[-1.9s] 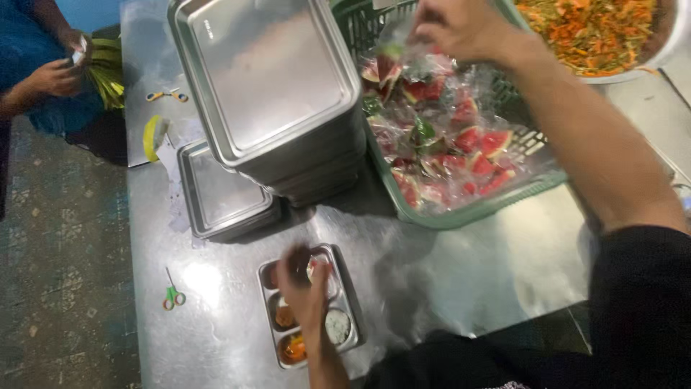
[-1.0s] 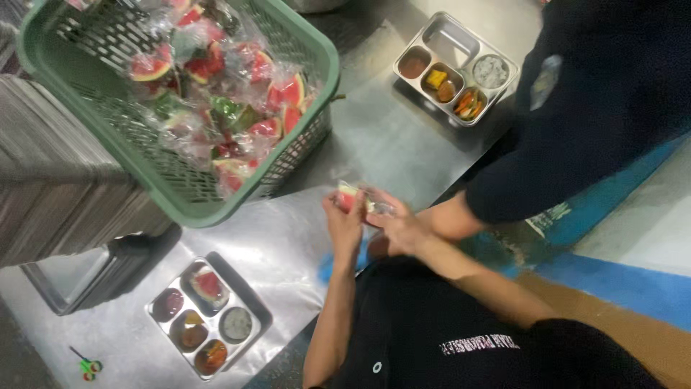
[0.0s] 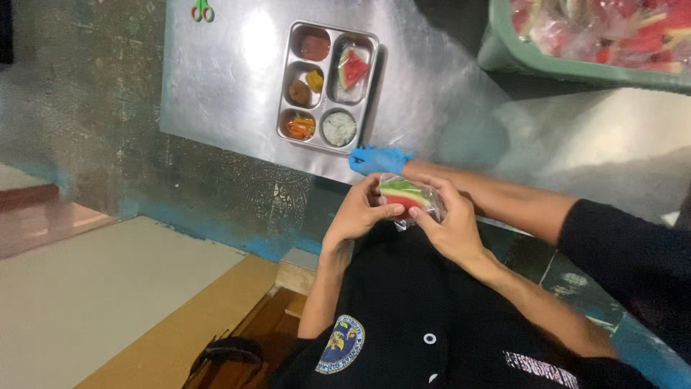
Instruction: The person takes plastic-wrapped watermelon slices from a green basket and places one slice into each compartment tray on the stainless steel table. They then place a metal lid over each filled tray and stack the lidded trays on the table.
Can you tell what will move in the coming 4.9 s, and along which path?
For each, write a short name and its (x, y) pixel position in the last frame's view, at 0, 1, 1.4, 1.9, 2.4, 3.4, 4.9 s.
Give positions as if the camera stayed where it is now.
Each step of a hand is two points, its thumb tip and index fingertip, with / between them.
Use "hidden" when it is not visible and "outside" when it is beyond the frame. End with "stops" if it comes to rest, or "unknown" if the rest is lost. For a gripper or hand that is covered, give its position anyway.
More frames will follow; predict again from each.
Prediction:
plastic-wrapped watermelon slice: (405, 198) (438, 227) (648, 255) outside outside outside outside
left hand: (400, 207)/(398, 179) (418, 224)/(435, 193) (481, 124)/(483, 108) (504, 63)/(495, 57) (532, 77)/(531, 66) (315, 145)/(310, 149) unknown
right hand: (412, 209)/(419, 179) (422, 235)/(453, 204) (667, 266)/outside outside unknown

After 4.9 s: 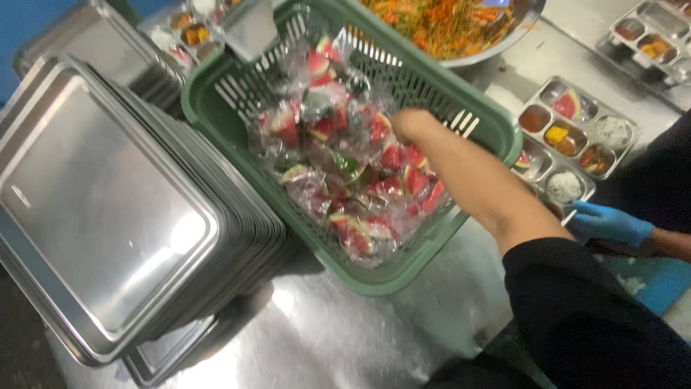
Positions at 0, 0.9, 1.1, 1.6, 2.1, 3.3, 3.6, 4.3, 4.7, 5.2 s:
plastic-wrapped watermelon slice: hidden (314, 108) (314, 104) (354, 104) (336, 159) (298, 134) (292, 138) (296, 132) (300, 136) (310, 138)
right hand: (410, 149)/(408, 140) (362, 132)/(336, 111) (329, 89)/(323, 76) (343, 56)/(333, 46) (310, 106)/(305, 71) (327, 138)/(319, 125) (320, 143)/(299, 111) (320, 120)/(319, 112) (331, 129)/(319, 116) (321, 108)/(323, 106)

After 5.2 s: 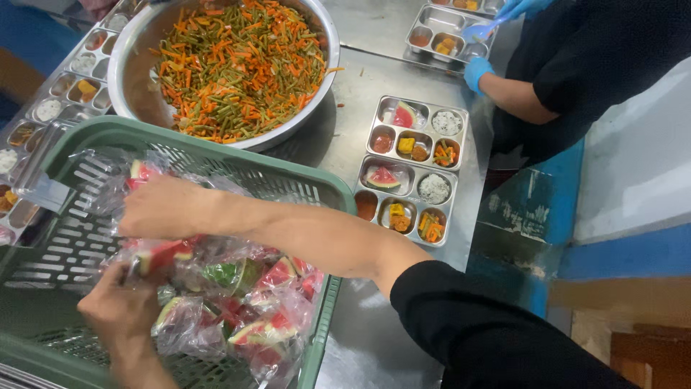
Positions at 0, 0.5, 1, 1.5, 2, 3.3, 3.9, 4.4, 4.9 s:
plastic-wrapped watermelon slice: (162, 256) (165, 265) (169, 263) (146, 261) (157, 266) (71, 265) (90, 261) (88, 263) (69, 240)
left hand: (164, 265)/(137, 264) (178, 266)/(170, 261) (190, 280)/(179, 254) (171, 268)/(154, 253) (171, 271)/(163, 259) (114, 261)/(113, 250) (139, 260)/(112, 243) (134, 260)/(114, 246) (91, 242)/(103, 236)
right hand: (147, 229)/(149, 225) (113, 258)/(74, 250) (103, 244)/(82, 226) (111, 254)/(113, 227) (94, 248)/(122, 236) (104, 259)/(89, 234) (110, 255)/(80, 240) (119, 259)/(84, 239) (124, 216)/(81, 192)

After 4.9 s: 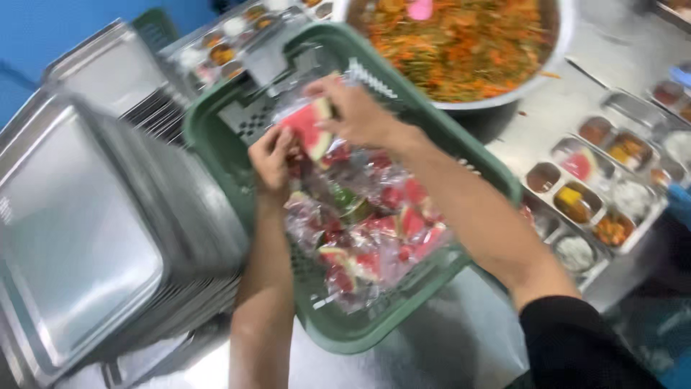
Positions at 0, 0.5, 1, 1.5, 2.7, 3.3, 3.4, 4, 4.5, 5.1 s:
plastic-wrapped watermelon slice: (309, 128) (327, 124) (287, 164) (248, 140) (629, 122) stops
left hand: (287, 132)/(294, 132) (278, 133)/(301, 114) (299, 178)/(298, 172) (275, 170)/(269, 153) (284, 173)/(276, 176) (291, 192)/(284, 190) (293, 196)/(286, 194) (316, 185)/(311, 174) (314, 187)/(312, 183) (330, 207)/(319, 195)
right hand: (322, 126)/(310, 92) (335, 124)/(310, 115) (320, 134)/(320, 110) (290, 158)/(285, 136) (650, 117)/outside (485, 279)/(485, 261) (450, 290)/(453, 273) (448, 253)/(439, 229) (327, 100)/(344, 63) (280, 132)/(280, 131)

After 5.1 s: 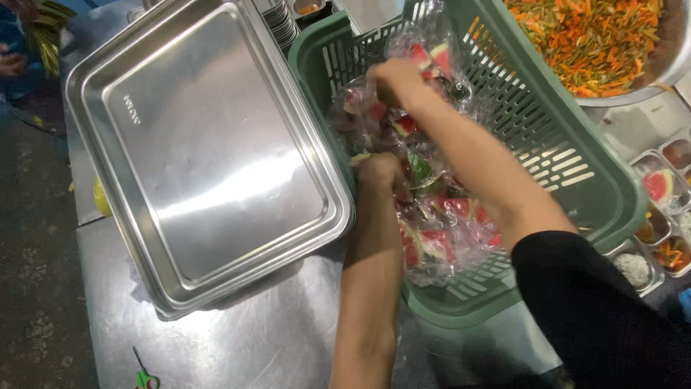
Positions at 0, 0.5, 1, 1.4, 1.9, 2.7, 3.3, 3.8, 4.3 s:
plastic-wrapped watermelon slice: (364, 160) (430, 101) (452, 138) (434, 131) (428, 115) (447, 138) (451, 160) (449, 129) (456, 122)
left hand: (397, 179)/(384, 163) (430, 98)/(429, 78) (436, 138)/(434, 115) (414, 120)/(412, 109) (410, 125)/(404, 104) (419, 139)/(419, 129) (423, 163)/(424, 148) (415, 130)/(414, 117) (421, 136)/(416, 116)
right hand: (369, 85)/(368, 84) (475, 53)/(453, 59) (463, 86)/(445, 93) (496, 69)/(500, 54) (439, 108)/(441, 87) (481, 68)/(469, 69) (466, 122)/(461, 96) (476, 87)/(488, 77) (422, 143)/(424, 97)

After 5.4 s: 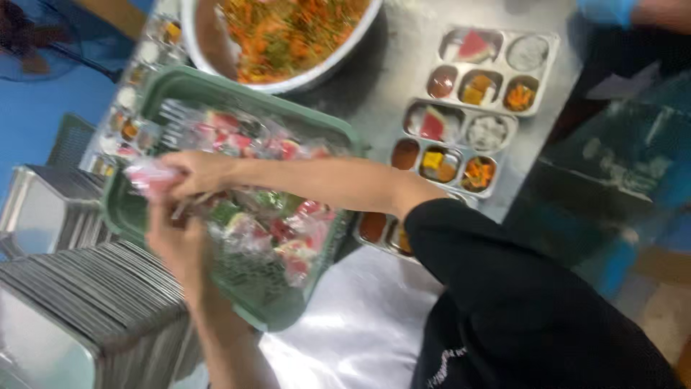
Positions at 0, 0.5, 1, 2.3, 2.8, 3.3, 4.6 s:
plastic-wrapped watermelon slice: (153, 177) (493, 96) (485, 30) outside (446, 3) stops
filled steel compartment tray: (397, 229) (397, 229) (402, 225) (380, 275) (377, 261) (355, 280) (355, 280)
filled steel compartment tray: (452, 147) (452, 147) (452, 147) (452, 147) (401, 192) (384, 206) hidden
left hand: (198, 197)/(164, 173) (399, 302)/(383, 300) (404, 254)/(384, 254) (371, 314)/(356, 311) (375, 323)/(365, 325) outside outside
right hand: (170, 199)/(153, 179) (493, 91)/(476, 86) (481, 16)/(485, 14) outside (420, 209)/(411, 206) (275, 191)/(282, 182) (235, 172)/(234, 162)

